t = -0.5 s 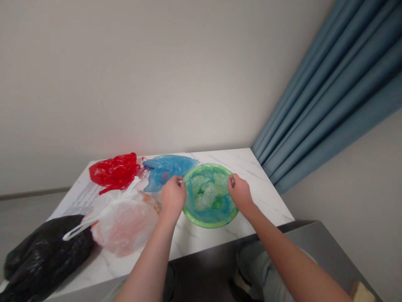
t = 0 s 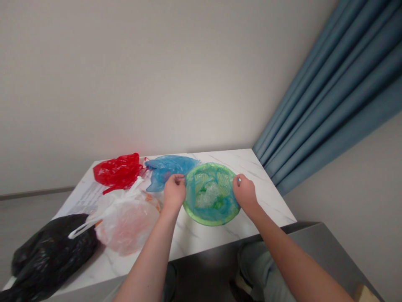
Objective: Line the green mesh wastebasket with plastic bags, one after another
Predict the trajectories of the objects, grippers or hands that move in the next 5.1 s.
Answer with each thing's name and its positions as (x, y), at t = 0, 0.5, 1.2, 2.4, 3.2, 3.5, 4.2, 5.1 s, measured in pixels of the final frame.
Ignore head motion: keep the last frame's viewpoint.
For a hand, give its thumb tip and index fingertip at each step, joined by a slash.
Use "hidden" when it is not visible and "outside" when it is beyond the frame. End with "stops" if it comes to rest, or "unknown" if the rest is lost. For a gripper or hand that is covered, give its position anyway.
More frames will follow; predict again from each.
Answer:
green mesh wastebasket: (212, 195) (210, 196) (211, 198) (215, 198) (208, 191) (208, 191) (220, 194) (223, 194)
right hand: (235, 180)/(234, 182) (241, 174)/(237, 178) (234, 180)/(235, 181) (222, 175)/(221, 180) (235, 171)/(234, 179) (232, 170)/(230, 177) (247, 166)/(245, 174) (239, 167)/(234, 168)

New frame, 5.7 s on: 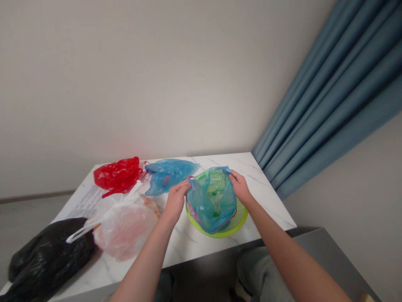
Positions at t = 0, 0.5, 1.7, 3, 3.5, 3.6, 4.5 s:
blue plastic bag with red drawstring: (212, 200) (213, 201) (207, 191) (207, 197) (209, 197) stops
right hand: (229, 175)/(223, 172) (236, 188)/(237, 186) (241, 197)/(237, 183) (216, 185)/(216, 190) (239, 172)/(238, 177) (241, 172)/(237, 170) (254, 173)/(260, 166)

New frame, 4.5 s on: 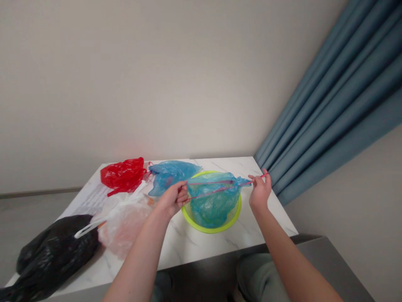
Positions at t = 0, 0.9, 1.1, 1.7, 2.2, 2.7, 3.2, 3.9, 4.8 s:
blue plastic bag with red drawstring: (214, 199) (210, 198) (209, 200) (211, 210) (209, 213) (208, 212) (211, 211) (210, 209) (207, 202)
left hand: (186, 181)/(183, 189) (174, 176)/(175, 175) (169, 173)/(170, 172) (209, 185)/(210, 195) (212, 188)/(213, 199) (211, 186)/(214, 187) (212, 192)/(215, 191) (206, 191)/(212, 193) (185, 180)/(187, 179)
right hand: (256, 177)/(262, 170) (255, 177)/(253, 181) (250, 175)/(251, 183) (214, 184)/(212, 187) (209, 187)/(210, 197) (211, 184)/(206, 187) (214, 184)/(215, 183) (217, 191)/(209, 193) (230, 181)/(225, 185)

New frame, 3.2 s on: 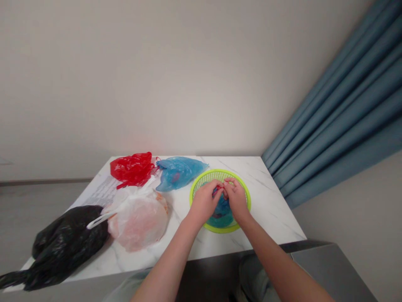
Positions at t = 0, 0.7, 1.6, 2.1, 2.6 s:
blue plastic bag with red drawstring: (220, 210) (220, 207) (216, 201) (217, 203) (219, 205)
left hand: (223, 191)/(226, 190) (216, 189)/(221, 191) (195, 177)/(196, 176) (195, 174)/(193, 173) (219, 182)/(217, 192)
right hand: (224, 183)/(225, 182) (228, 190)/(219, 192) (241, 181)/(236, 184) (246, 176)/(242, 180) (233, 183)/(236, 188)

